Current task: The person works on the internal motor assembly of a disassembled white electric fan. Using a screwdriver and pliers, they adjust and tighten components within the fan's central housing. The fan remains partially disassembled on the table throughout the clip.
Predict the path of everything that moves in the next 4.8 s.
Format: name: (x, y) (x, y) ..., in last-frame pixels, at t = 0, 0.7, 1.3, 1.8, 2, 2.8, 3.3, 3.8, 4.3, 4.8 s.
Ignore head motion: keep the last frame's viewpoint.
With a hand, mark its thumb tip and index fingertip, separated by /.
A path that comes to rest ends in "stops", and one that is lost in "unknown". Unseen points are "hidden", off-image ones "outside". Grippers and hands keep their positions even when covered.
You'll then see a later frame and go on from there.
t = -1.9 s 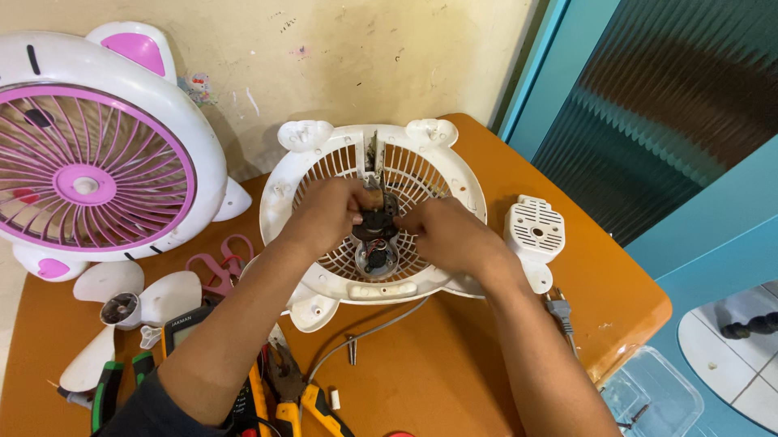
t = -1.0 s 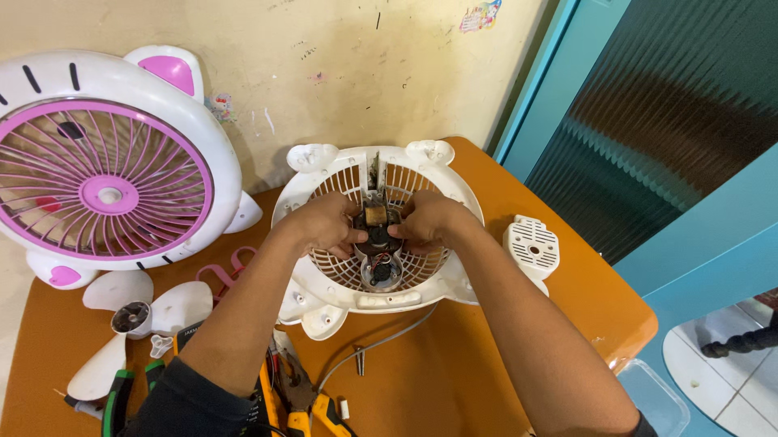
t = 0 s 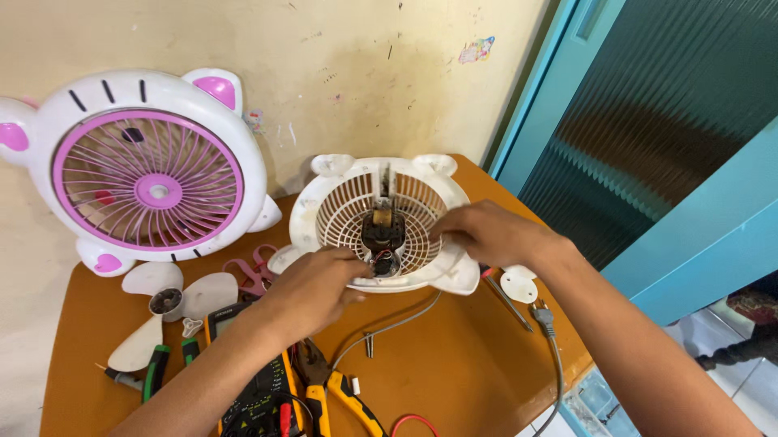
white fan rear housing with motor: (381, 226) (383, 222) (373, 223) (397, 245) (399, 237) (390, 244) stops
black and red screwdriver: (500, 291) (500, 291) (500, 291) (500, 291) (500, 291) (496, 301) (507, 255) (477, 203) (440, 141) (435, 138)
left hand: (352, 299)/(367, 274) (367, 275)/(322, 256) (335, 258)/(286, 224) (330, 245)/(323, 207) (327, 221)/(324, 186) (370, 230)/(381, 208) (360, 394)/(361, 379) (378, 357)/(378, 334) (368, 356)/(373, 330) (363, 366)/(366, 338)
right hand: (446, 242)/(433, 236) (465, 217)/(469, 191) (420, 302)/(428, 274) (396, 372)/(383, 334) (477, 326)/(467, 310) (485, 280)/(490, 251) (504, 245)/(517, 231) (481, 176)/(489, 169) (440, 128)/(468, 104) (437, 134)/(455, 97)

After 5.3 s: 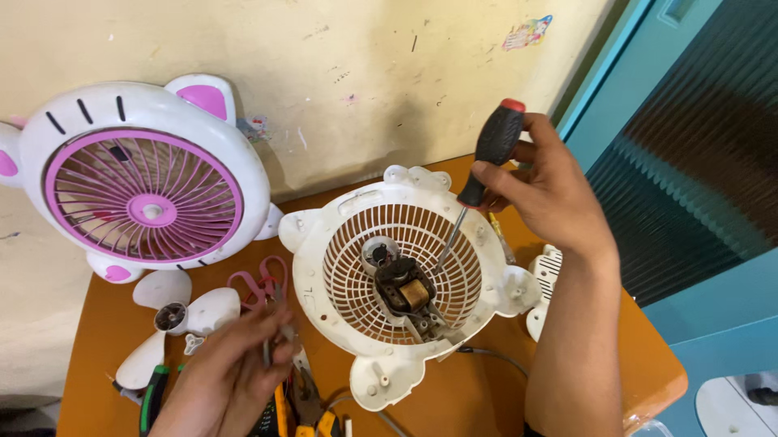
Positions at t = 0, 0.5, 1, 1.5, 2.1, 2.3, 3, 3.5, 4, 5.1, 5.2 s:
black and red screwdriver: (478, 182) (494, 178) (491, 175) (483, 177) (483, 176) (479, 179) (466, 188) (448, 196) (434, 204) (426, 217) (425, 217)
pair of long metal screws: (269, 350) (408, 241) (404, 207) (414, 239) (417, 237) (418, 241) (420, 249) hidden hidden hidden hidden
left hand: (269, 324)/(290, 318) (421, 256)/(427, 243) (405, 196)/(410, 202) (424, 262)/(432, 253) (415, 264)/(424, 259) (415, 265)/(424, 261) (410, 269)/(422, 262) (411, 266)/(419, 261) (411, 265)/(421, 265) stops
right hand: (478, 168)/(496, 126) (492, 161)/(518, 123) (492, 160)/(517, 127) (485, 165)/(507, 120) (479, 165)/(503, 116) (472, 170)/(496, 115) (459, 191)/(481, 126) (442, 204)/(459, 145) (433, 207)/(449, 149) (438, 172)/(434, 146) (443, 173)/(431, 151)

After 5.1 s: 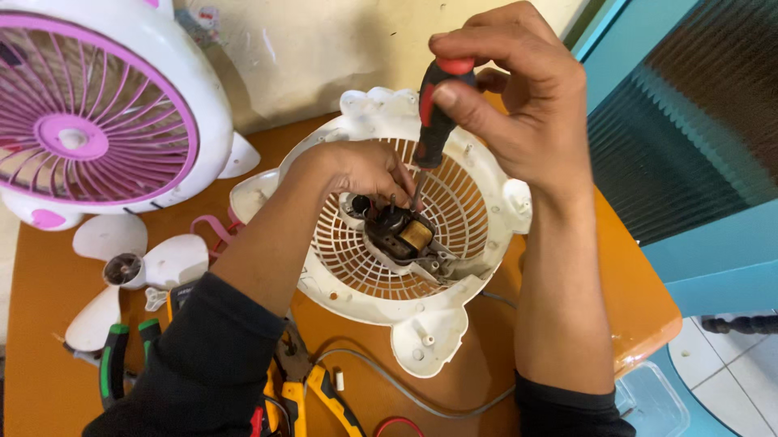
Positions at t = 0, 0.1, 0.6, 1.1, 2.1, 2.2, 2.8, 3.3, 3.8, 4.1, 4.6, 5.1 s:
black and red screwdriver: (433, 140) (431, 140) (429, 142) (423, 133) (420, 137) (418, 146) (418, 142) (419, 138) (419, 148) (417, 150) (418, 141) (419, 150)
right hand: (446, 80)/(443, 38) (452, 82)/(439, 45) (438, 101)/(443, 47) (419, 106)/(435, 60) (431, 105)/(438, 63) (415, 106)/(435, 63) (425, 117)/(441, 80) (428, 96)/(437, 61) (419, 106)/(438, 75) (424, 112)/(437, 71) (429, 107)/(444, 75) (420, 112)/(431, 76)

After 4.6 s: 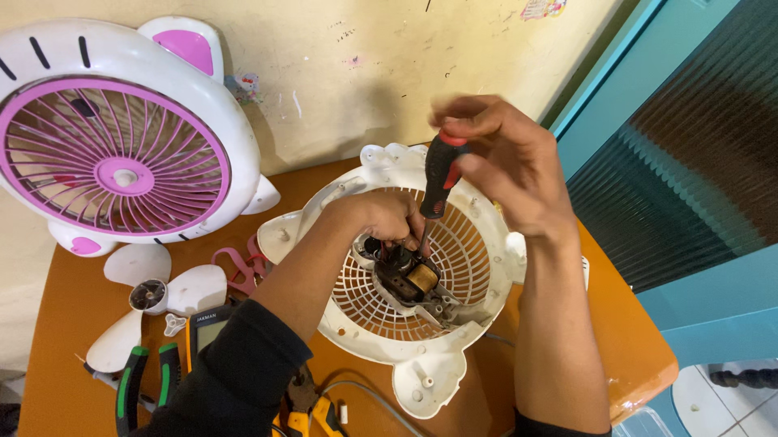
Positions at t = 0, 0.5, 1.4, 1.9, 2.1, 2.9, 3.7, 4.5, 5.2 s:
black and red screwdriver: (436, 197) (436, 202) (435, 198) (451, 201) (440, 200) (445, 200) (519, 141) (502, 134) (496, 137)
pair of long metal screws: hidden hidden hidden hidden hidden hidden (391, 215) (363, 197) (367, 209)
left hand: (413, 249)/(426, 251) (414, 248)/(427, 250) (414, 250)/(426, 251) (413, 249)/(423, 251) (414, 250)/(426, 252) (415, 251)/(424, 253) (381, 187)/(392, 197) (368, 193)/(382, 209) (371, 195)/(382, 206)
right hand: (447, 170)/(460, 145) (438, 171)/(448, 143) (458, 175)/(463, 153) (444, 166)/(465, 137) (455, 173)/(465, 147) (458, 176)/(481, 152) (573, 116)/(642, 66) (574, 125)/(655, 72) (564, 124)/(636, 66)

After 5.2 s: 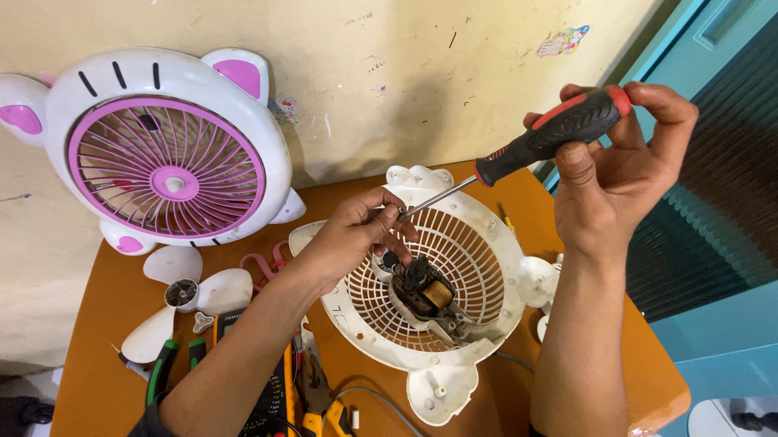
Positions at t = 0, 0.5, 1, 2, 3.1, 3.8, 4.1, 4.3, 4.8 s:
black and red screwdriver: (508, 160) (511, 158) (509, 157) (494, 188) (444, 221) (461, 210) (496, 199) (465, 207) (463, 216)
pair of long metal screws: (389, 222) (390, 220) (392, 225) (423, 272) (414, 290) (415, 285) (389, 245) hidden hidden
left hand: (393, 210)/(403, 220) (394, 213)/(403, 224) (395, 220)/(402, 228) (419, 281)/(424, 272) (410, 297)/(415, 287) (410, 292)/(412, 281) (404, 223)/(407, 236) (411, 237)/(423, 236) (412, 261)/(433, 266)
right hand: (568, 150)/(631, 103) (567, 149)/(633, 103) (562, 142)/(627, 98) (516, 160)/(571, 104) (458, 211)/(476, 148) (484, 188)/(518, 127) (506, 174)/(538, 119) (479, 202)/(499, 148) (477, 209)/(486, 155)

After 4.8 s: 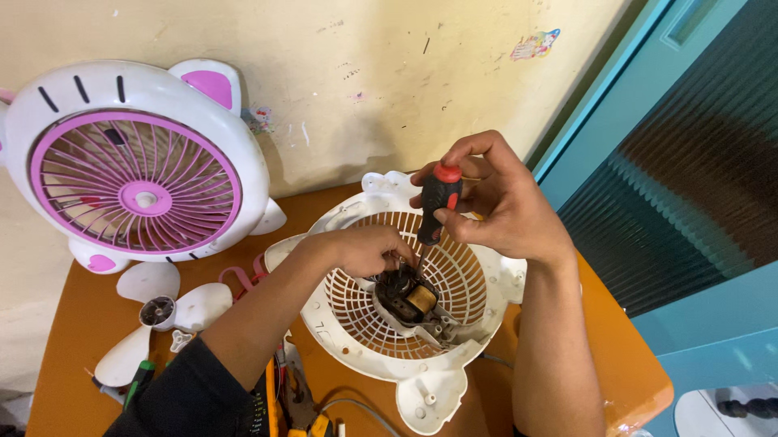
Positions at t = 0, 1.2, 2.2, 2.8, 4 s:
right hand: (446, 214)/(451, 161) (415, 199)/(415, 157) (437, 194)/(419, 162) (426, 190)/(412, 154) (420, 195)/(412, 164)

